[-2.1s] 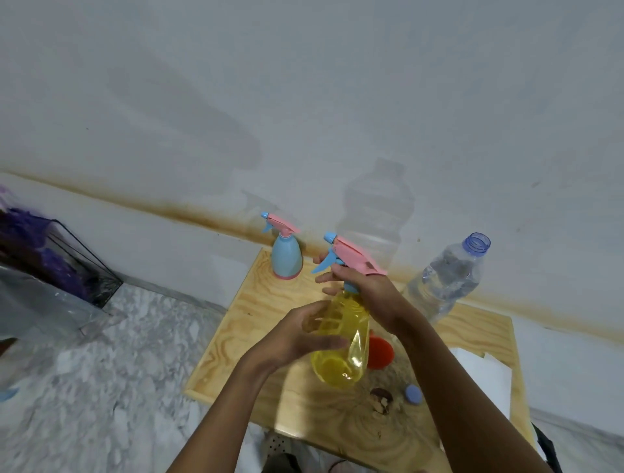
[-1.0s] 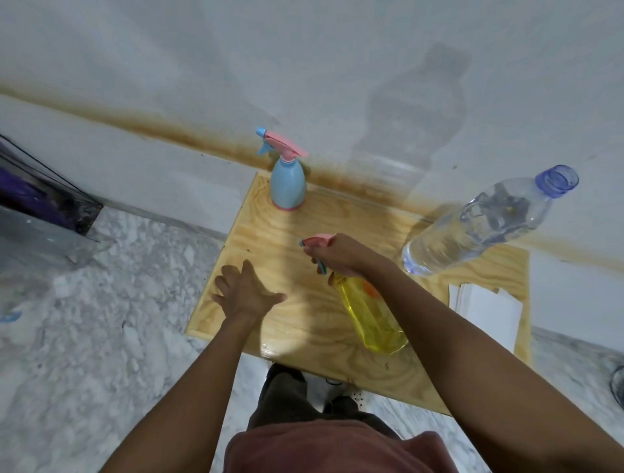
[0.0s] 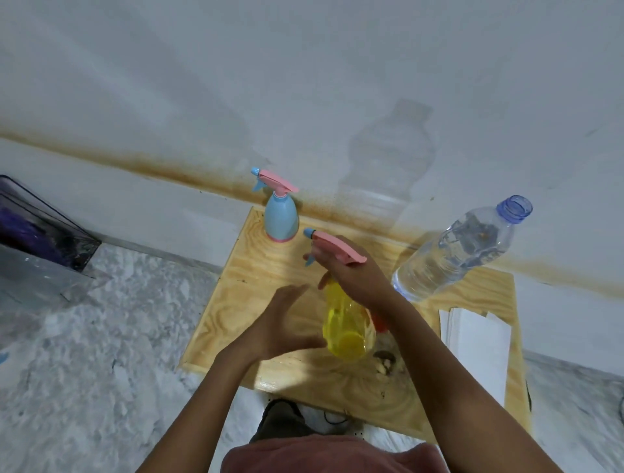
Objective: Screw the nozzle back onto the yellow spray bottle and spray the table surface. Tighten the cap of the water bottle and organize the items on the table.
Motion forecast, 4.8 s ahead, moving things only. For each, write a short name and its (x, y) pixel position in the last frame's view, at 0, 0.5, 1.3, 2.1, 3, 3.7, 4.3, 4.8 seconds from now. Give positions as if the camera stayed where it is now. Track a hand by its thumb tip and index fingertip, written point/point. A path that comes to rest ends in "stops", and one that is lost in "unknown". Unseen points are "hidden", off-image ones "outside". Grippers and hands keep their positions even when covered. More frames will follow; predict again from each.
yellow spray bottle: (345, 310) (327, 250) (326, 220) stops
blue bottle cap: (415, 354) (415, 354) (415, 354) (415, 354) (421, 352) (567, 206) (522, 207) (522, 204)
left hand: (329, 341)/(309, 284) (340, 279)/(321, 238) (336, 239)/(324, 215) (343, 254)/(319, 227) (506, 250)/(478, 207) (521, 243)/(483, 204) (516, 238)/(502, 218) (515, 238)/(503, 217)
right hand: (314, 249)/(308, 242) (331, 228)/(338, 218) (329, 202)/(336, 196) (393, 277)/(392, 268) (415, 353)/(415, 343) (548, 214)/(549, 184) (497, 215)/(512, 190) (500, 204)/(504, 190)

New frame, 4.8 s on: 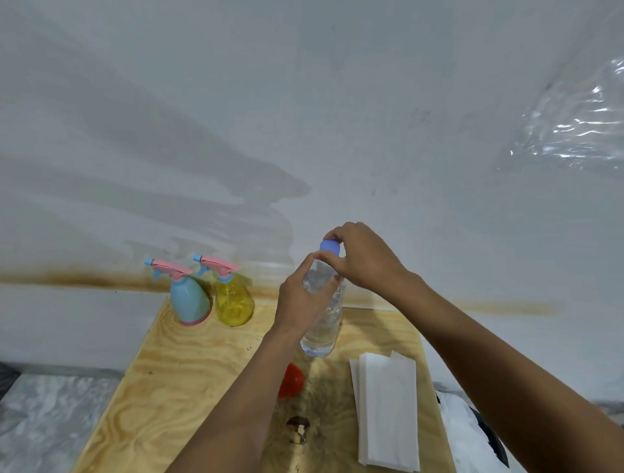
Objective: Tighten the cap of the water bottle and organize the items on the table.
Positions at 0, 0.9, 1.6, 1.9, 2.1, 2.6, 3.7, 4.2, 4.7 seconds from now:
clear plastic water bottle: (323, 304) (324, 306) (322, 301) (322, 300) (323, 300) (318, 297) (310, 270) stops
blue bottle cap: (330, 248) (329, 250) (328, 251) (328, 251) (328, 251) (323, 249) (314, 224) stops
red funnel: (292, 381) (292, 381) (292, 381) (287, 377) (287, 379) (275, 350) (276, 316) stops
left hand: (342, 275)/(332, 260) (340, 276)/(327, 257) (298, 335)/(282, 311) (278, 369)/(277, 358) (274, 368)/(282, 364) (266, 346)/(264, 342) (286, 331)/(272, 328) (281, 329)/(269, 318) (340, 401)/(326, 372)
right hand: (316, 250)/(325, 240) (319, 252)/(320, 238) (324, 304)/(342, 279) (312, 313)/(333, 281) (315, 314)/(330, 279) (310, 297)/(329, 283) (299, 266)/(322, 257) (301, 268)/(322, 251) (389, 371)/(391, 367)

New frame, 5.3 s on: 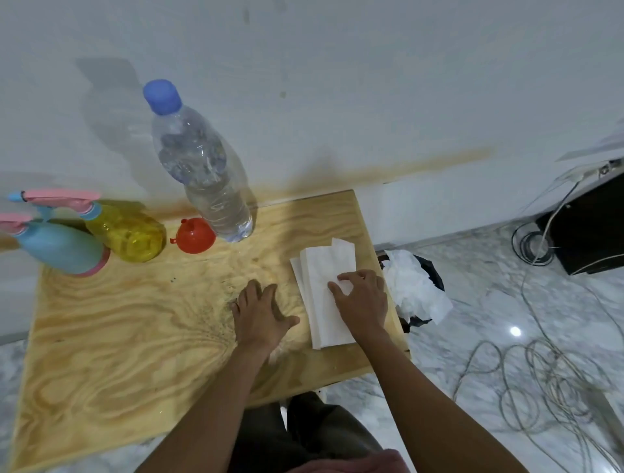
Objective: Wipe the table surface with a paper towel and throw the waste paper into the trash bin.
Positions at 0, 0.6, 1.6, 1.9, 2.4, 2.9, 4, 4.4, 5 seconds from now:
white paper towel: (331, 295) (331, 295) (338, 295) (340, 292) (340, 289) (323, 279) (291, 274) (255, 301) (158, 304)
white paper towel: hidden hidden hidden hidden hidden (347, 335) (332, 274) (325, 280) (325, 280)
left hand: (300, 316)/(273, 283) (318, 294)/(315, 270) (315, 298)/(315, 276) (315, 298)/(315, 276) (310, 294)/(309, 274) (326, 261)/(319, 252) (291, 247)/(298, 237) (258, 258)/(253, 236) (105, 323)/(93, 315)
right hand: (332, 282)/(340, 277) (339, 255)/(342, 235) (343, 243)/(345, 241) (345, 239)/(345, 236) (361, 225)/(357, 221) (338, 198)/(332, 196) (318, 291)/(322, 281) (257, 295)/(278, 213) (173, 297)/(168, 287)

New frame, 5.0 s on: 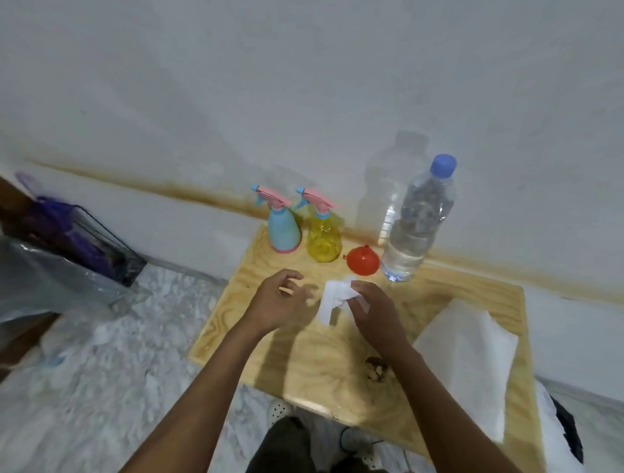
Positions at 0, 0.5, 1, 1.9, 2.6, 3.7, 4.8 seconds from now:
white paper towel: (338, 297) (296, 273) (283, 279) (248, 277) (260, 273) (250, 280) (341, 297)
left hand: (309, 291)/(305, 282) (253, 308)/(231, 279) (255, 312)/(235, 278) (246, 317)/(232, 284) (247, 316)/(229, 283) (247, 317)/(232, 283) (305, 298)/(301, 278)
right hand: (352, 298)/(349, 289) (301, 284)/(293, 278) (271, 301)/(277, 284) (246, 293)/(241, 275) (260, 290)/(257, 277) (252, 292)/(242, 279) (340, 293)/(340, 283)

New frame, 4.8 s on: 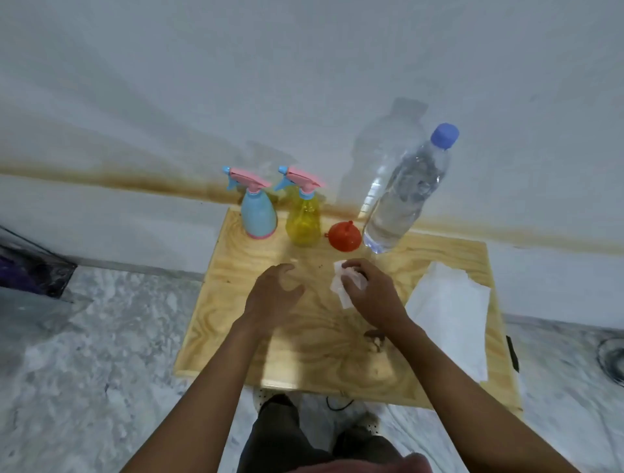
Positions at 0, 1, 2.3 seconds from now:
white paper towel: (346, 281) (556, 377) (549, 358)
white paper towel: (450, 314) (448, 315) (463, 323)
left hand: (305, 286)/(294, 265) (481, 347)/(460, 304) (495, 336)/(470, 303)
right hand: (345, 277)/(342, 267) (560, 375)/(556, 357) (555, 349)/(551, 338)

